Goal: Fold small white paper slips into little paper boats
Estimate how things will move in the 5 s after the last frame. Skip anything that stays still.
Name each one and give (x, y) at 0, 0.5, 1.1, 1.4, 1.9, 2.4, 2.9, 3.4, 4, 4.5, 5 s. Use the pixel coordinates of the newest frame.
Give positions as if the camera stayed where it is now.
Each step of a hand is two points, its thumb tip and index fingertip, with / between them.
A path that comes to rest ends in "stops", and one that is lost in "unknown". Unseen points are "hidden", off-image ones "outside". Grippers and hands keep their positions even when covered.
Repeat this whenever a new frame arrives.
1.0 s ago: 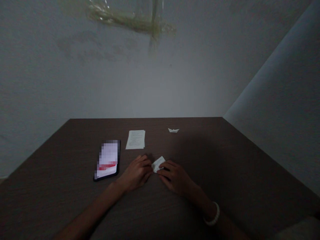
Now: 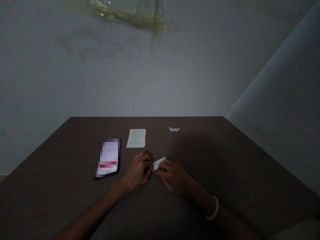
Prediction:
left hand: (151, 167)/(152, 171) (148, 166)/(152, 167) (146, 166)/(152, 168) (146, 166)/(152, 168) (150, 168)/(152, 168) (150, 167)/(153, 168) (150, 168)/(153, 167) (150, 167)/(153, 167) (151, 168)/(153, 166) (155, 175)/(156, 170) (159, 177)/(158, 172)
right hand: (162, 177)/(154, 175) (162, 177)/(153, 173) (162, 179)/(151, 172) (162, 180)/(151, 172) (164, 181)/(155, 175) (164, 181)/(155, 175) (164, 180)/(154, 174) (164, 181)/(154, 174) (170, 163)/(166, 154) (166, 164)/(161, 158) (169, 167)/(164, 163)

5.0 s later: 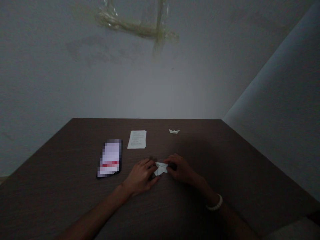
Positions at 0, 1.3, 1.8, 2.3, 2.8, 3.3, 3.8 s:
left hand: (159, 177)/(158, 172) (156, 177)/(161, 177) (156, 178)/(165, 175) stops
right hand: (169, 168)/(164, 164) (166, 170)/(165, 171) (167, 170)/(165, 170) (168, 165)/(168, 166) stops

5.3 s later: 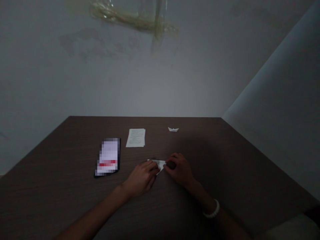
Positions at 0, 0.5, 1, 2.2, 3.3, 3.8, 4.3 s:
left hand: (155, 175)/(161, 174) (155, 175)/(160, 174) (150, 166)/(158, 162) (151, 164)/(153, 166) (153, 167)/(153, 164) (152, 166)/(151, 166) (151, 164)/(151, 167)
right hand: (166, 166)/(166, 163) (168, 163)/(167, 162) (164, 168)/(164, 161) (158, 164)/(160, 164) (161, 166)/(159, 163) (158, 167)/(157, 166) (159, 164)/(157, 165)

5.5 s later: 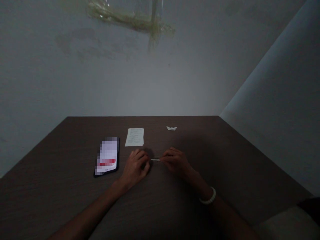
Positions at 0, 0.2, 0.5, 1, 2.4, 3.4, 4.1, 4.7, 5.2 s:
left hand: (148, 161)/(150, 163) (147, 161)/(150, 162) (151, 162)/(154, 162) (152, 167)/(156, 167) (149, 162)/(152, 160) (150, 163)/(153, 162) (152, 164)/(153, 167) (151, 166)/(154, 169) (150, 163)/(151, 165)
right hand: (163, 160)/(160, 163) (166, 160)/(162, 162) (167, 160)/(166, 162) (170, 160)/(168, 163) (162, 171)/(155, 167) (159, 170)/(154, 165) (159, 167)/(154, 163) (157, 165)/(155, 164) (157, 165)/(156, 164)

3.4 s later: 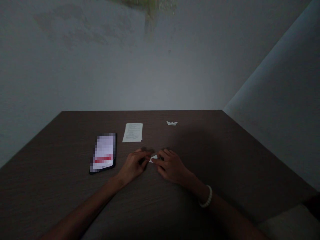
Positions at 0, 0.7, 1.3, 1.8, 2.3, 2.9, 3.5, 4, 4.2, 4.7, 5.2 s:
left hand: (148, 159)/(151, 158) (150, 160)/(151, 164) (149, 162)/(152, 165) (148, 159)/(149, 161) (147, 161)/(149, 165) (147, 162)/(148, 165) (148, 164)/(149, 166) (147, 163)/(150, 160) (147, 163)/(151, 161) (148, 163)/(148, 166) (148, 163)/(148, 167)
right hand: (157, 166)/(152, 161) (158, 163)/(153, 159) (156, 161)/(153, 160) (155, 161)/(154, 159) (154, 161)/(151, 160) (155, 161)/(152, 161) (151, 156)/(154, 159) (153, 156)/(153, 158) (155, 156)/(153, 157) (155, 156)/(153, 157) (151, 158)/(153, 157)

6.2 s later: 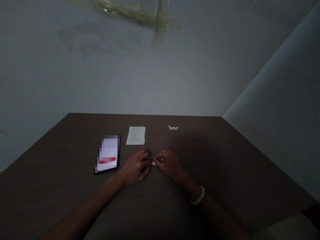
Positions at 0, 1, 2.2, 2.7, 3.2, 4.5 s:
left hand: (150, 166)/(153, 165) (150, 166)/(148, 170) (153, 167)/(156, 163) (153, 172)/(157, 164) (153, 172)/(157, 162) (155, 172)/(159, 172)
right hand: (155, 160)/(155, 161) (157, 159)/(157, 159) (161, 164)/(161, 158) (161, 163)/(161, 158) (160, 162)/(160, 157) (161, 160)/(160, 160)

